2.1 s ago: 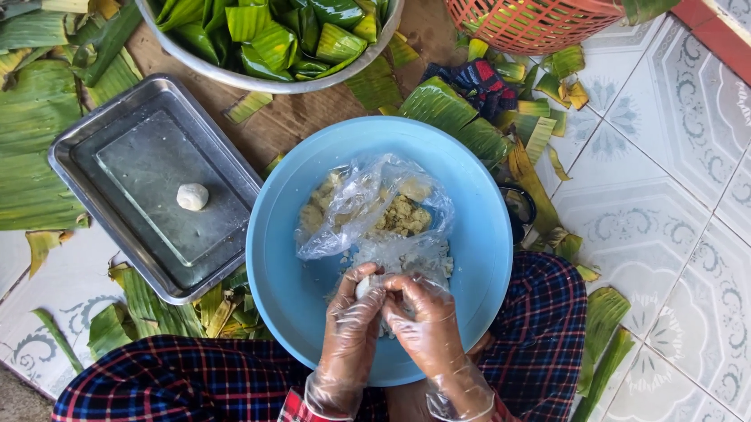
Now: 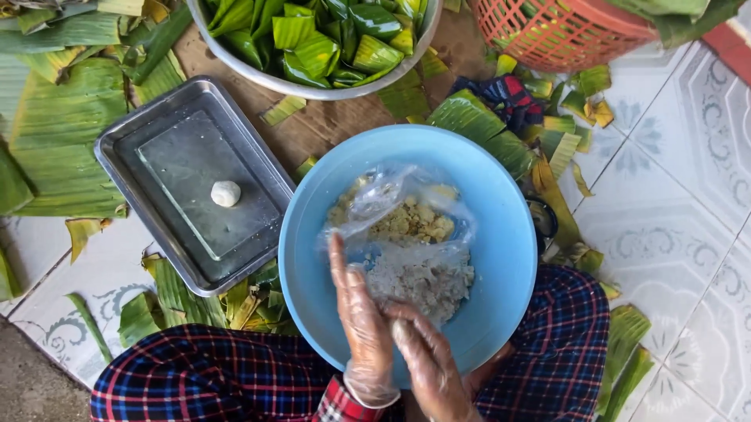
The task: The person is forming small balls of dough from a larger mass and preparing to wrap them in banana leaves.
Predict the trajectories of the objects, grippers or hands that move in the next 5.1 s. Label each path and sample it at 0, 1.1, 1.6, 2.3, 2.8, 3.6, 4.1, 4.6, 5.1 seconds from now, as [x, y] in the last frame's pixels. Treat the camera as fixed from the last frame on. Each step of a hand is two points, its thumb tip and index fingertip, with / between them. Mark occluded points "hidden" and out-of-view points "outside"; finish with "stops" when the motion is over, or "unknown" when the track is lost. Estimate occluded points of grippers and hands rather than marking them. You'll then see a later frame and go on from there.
white dough ball: hidden hidden hidden hidden hidden [390, 290] [407, 287] [303, 258] [169, 220]
left hand: [353, 279]/[330, 237] [335, 265]/[337, 246] [335, 273]/[338, 254] [338, 276]/[322, 244] [318, 284]/[314, 252] [370, 280]/[384, 264] [372, 285]/[392, 261] [397, 308]/[405, 274] [140, 213]/[136, 198]
right hand: [395, 323]/[379, 304] [427, 252]/[401, 220] [417, 256]/[402, 230] [436, 321]/[388, 269] [504, 336]/[370, 297] [412, 291]/[408, 276] [412, 298]/[408, 271] [404, 310]/[403, 266] [410, 301]/[395, 286]

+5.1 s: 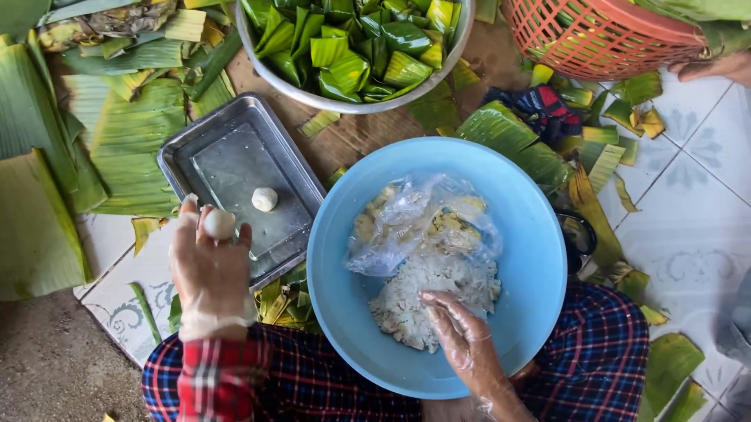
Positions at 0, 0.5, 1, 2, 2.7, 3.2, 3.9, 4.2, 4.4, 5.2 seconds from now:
white dough ball: [219, 223] [226, 191] stops
left hand: [197, 216]/[195, 203] [224, 219]/[218, 194] [394, 336]/[403, 315] [405, 320]/[410, 299] [377, 289]/[374, 270] [369, 282]/[370, 267] [386, 284]/[385, 270] [396, 289]/[396, 276] [393, 290]/[392, 276] [367, 281]/[368, 265]
right hand: [434, 315]/[420, 298] [408, 349]/[463, 268] [481, 290]/[461, 293] [447, 294]/[438, 294] [437, 302]/[426, 283] [420, 315]/[425, 294] [477, 287]/[465, 267] [444, 301]/[451, 260] [461, 301]/[443, 279] [487, 301]/[473, 280]

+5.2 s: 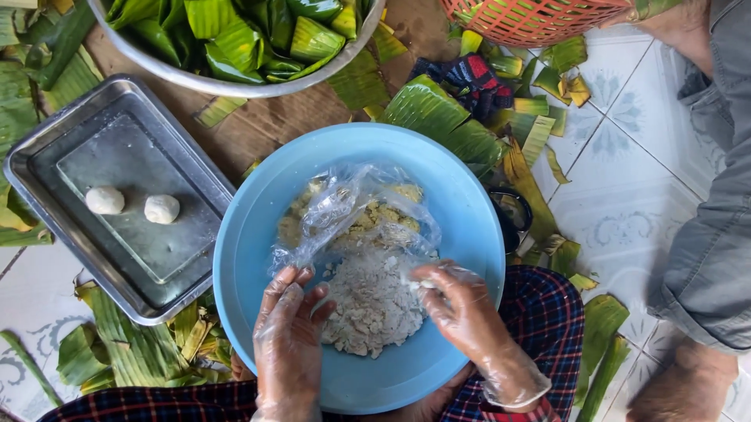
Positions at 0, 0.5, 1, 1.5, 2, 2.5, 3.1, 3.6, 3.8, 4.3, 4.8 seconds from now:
white dough ball: hidden hidden hidden hidden [401, 311] [366, 306] [324, 300] [324, 307] [337, 305] [351, 311] [330, 309]
left hand: [292, 292]/[293, 272] [259, 292]/[265, 271] [263, 294]/[269, 272] [336, 258]/[331, 219] [333, 289]/[343, 270] [357, 285]/[369, 279] [322, 281]/[323, 268] [310, 282]/[325, 269] [323, 281]/[341, 270] [346, 290]/[353, 273] [337, 300]/[331, 275]
right hand: [427, 293]/[410, 273] [379, 314]/[367, 304] [341, 300]/[322, 288] [382, 332]/[372, 295] [383, 326]/[379, 314] [368, 323]/[358, 305] [395, 326]/[377, 319] [356, 321]/[345, 320] [377, 313]/[372, 287] [360, 311]/[355, 302] [350, 319]/[341, 314]

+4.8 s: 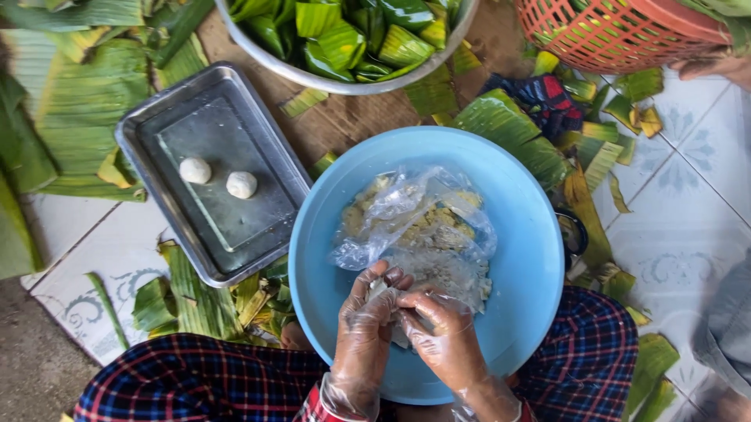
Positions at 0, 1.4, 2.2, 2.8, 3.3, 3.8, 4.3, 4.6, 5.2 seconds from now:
white dough ball: [383, 298] [378, 320] [368, 306] [373, 297] [360, 304] [378, 293] [380, 280] [364, 276] [365, 278]
left hand: [390, 290]/[384, 267] [357, 293]/[380, 279] [344, 290]/[374, 262] [376, 302]/[370, 266] [366, 304]/[361, 275] [378, 294]/[376, 265] [385, 294]/[381, 255] [370, 282]/[357, 248] [370, 281]/[358, 250]
right hand: [401, 310]/[395, 303] [417, 322]/[418, 280] [371, 312]/[364, 300] [389, 315]/[384, 304] [440, 322]/[429, 308] [411, 226]/[404, 181] [421, 227]/[415, 215] [415, 224]/[394, 201] [387, 210]/[376, 196]

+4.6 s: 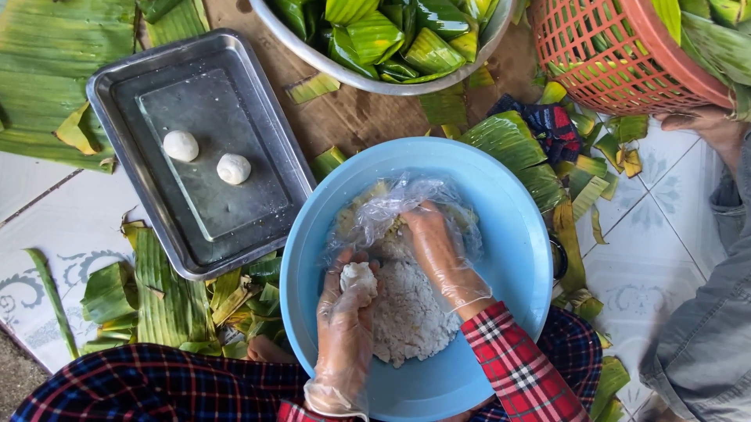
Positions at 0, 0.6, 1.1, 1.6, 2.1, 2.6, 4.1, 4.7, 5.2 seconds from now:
white dough ball: [358, 281] [361, 284] [373, 292] [362, 288] [374, 299] [388, 297] [371, 289] [373, 298] [375, 299]
lump of yellow filling: hidden hidden [437, 225] [437, 218] [435, 234] hidden [364, 288] [369, 297] [374, 296]
left hand: [365, 289]/[353, 252] [367, 288]/[354, 254] [386, 290]/[373, 261] [369, 285]/[358, 258] [377, 286]/[381, 274] [395, 302]/[391, 265] [377, 288]/[369, 263] [345, 281]/[367, 266] [355, 285]/[365, 262]
right hand: [410, 232]/[392, 206] [387, 214]/[377, 199] [421, 235]/[416, 222] [421, 226]/[415, 213] [430, 232]/[430, 229] [453, 223]/[448, 260] [382, 313]/[379, 284] [437, 264]/[438, 251] [554, 234]/[550, 225]

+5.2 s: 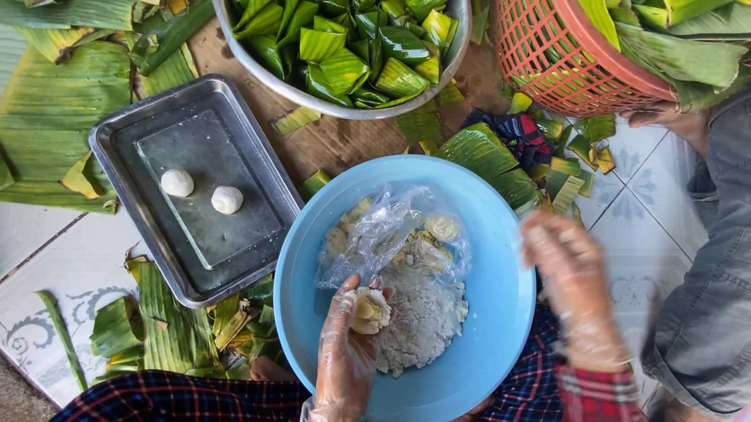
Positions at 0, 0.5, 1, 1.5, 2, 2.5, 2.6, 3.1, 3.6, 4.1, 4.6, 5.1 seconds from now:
white dough ball: [368, 311] [373, 308] [374, 319] [377, 325] [366, 314] [376, 318] [377, 318] [367, 316] [373, 321] [370, 317] [446, 319] [403, 325]
lump of yellow filling: [367, 308] [377, 309] [373, 321] [375, 326] [365, 322] hidden hidden hidden hidden hidden hidden hidden
left hand: [348, 299]/[357, 276] [361, 307]/[371, 286] [357, 305]/[377, 286] [358, 308]/[371, 296] [345, 311]/[365, 292] [360, 308]/[376, 293] [360, 308]/[372, 294] [339, 308]/[360, 293] [363, 312]/[369, 302] [353, 310]/[367, 296] [346, 312]/[360, 280] [383, 322]/[395, 290]
right hand: [529, 234]/[526, 226] [387, 322]/[381, 291] [383, 322]/[377, 305] [385, 333]/[377, 299] [376, 334]/[370, 305] [386, 345]/[380, 307] [388, 340]/[382, 307] [413, 353]/[399, 347] [379, 340]/[375, 319] [412, 339]/[405, 318] [454, 291]/[437, 304] [419, 309]/[391, 275]

